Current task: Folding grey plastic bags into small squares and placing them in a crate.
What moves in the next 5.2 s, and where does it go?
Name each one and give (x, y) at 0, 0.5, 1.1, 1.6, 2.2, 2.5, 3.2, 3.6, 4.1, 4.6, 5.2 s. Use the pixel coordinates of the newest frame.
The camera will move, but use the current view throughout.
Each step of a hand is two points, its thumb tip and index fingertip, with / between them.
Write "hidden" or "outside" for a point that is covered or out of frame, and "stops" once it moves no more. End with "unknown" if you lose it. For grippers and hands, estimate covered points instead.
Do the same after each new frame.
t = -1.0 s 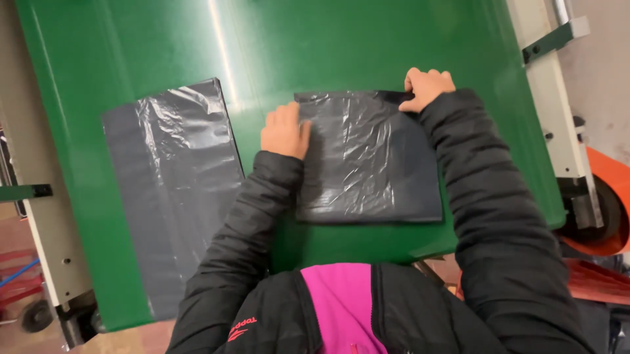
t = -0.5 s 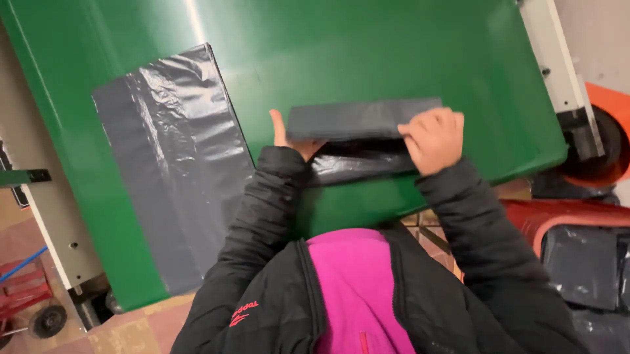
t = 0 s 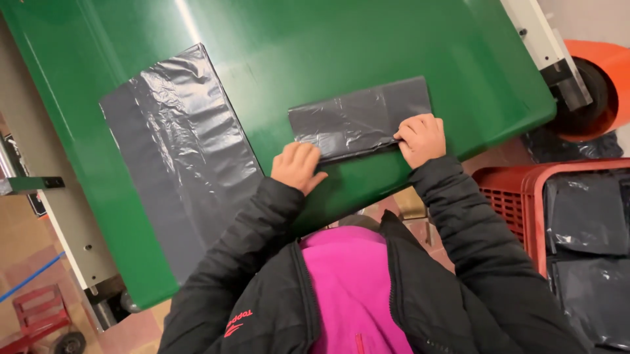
grey plastic bag: (361, 120) (386, 128) (399, 126) (393, 118) stops
grey plastic bag: (183, 160) (183, 160) (183, 160) (183, 160) (183, 160) (201, 181) (192, 135) (186, 146) (184, 146) (186, 180) (193, 195)
left hand: (322, 170)/(311, 144) (359, 168)/(359, 163) (381, 112)/(366, 109) (347, 134)/(340, 115) (204, 286)/(193, 285) (211, 269)/(224, 268) (100, 154)/(106, 145) (124, 147)/(118, 144) (173, 142)/(170, 131) (132, 192)/(143, 179) (203, 238)/(197, 232)
right hand: (401, 139)/(399, 137) (365, 178)/(354, 164) (423, 140)/(421, 140) (360, 138)/(357, 109) (319, 246)/(322, 242) (303, 224)/(300, 225) (210, 79)/(207, 86) (191, 85)/(187, 69) (193, 92)/(185, 79) (221, 186)/(210, 187) (204, 237)/(184, 226)

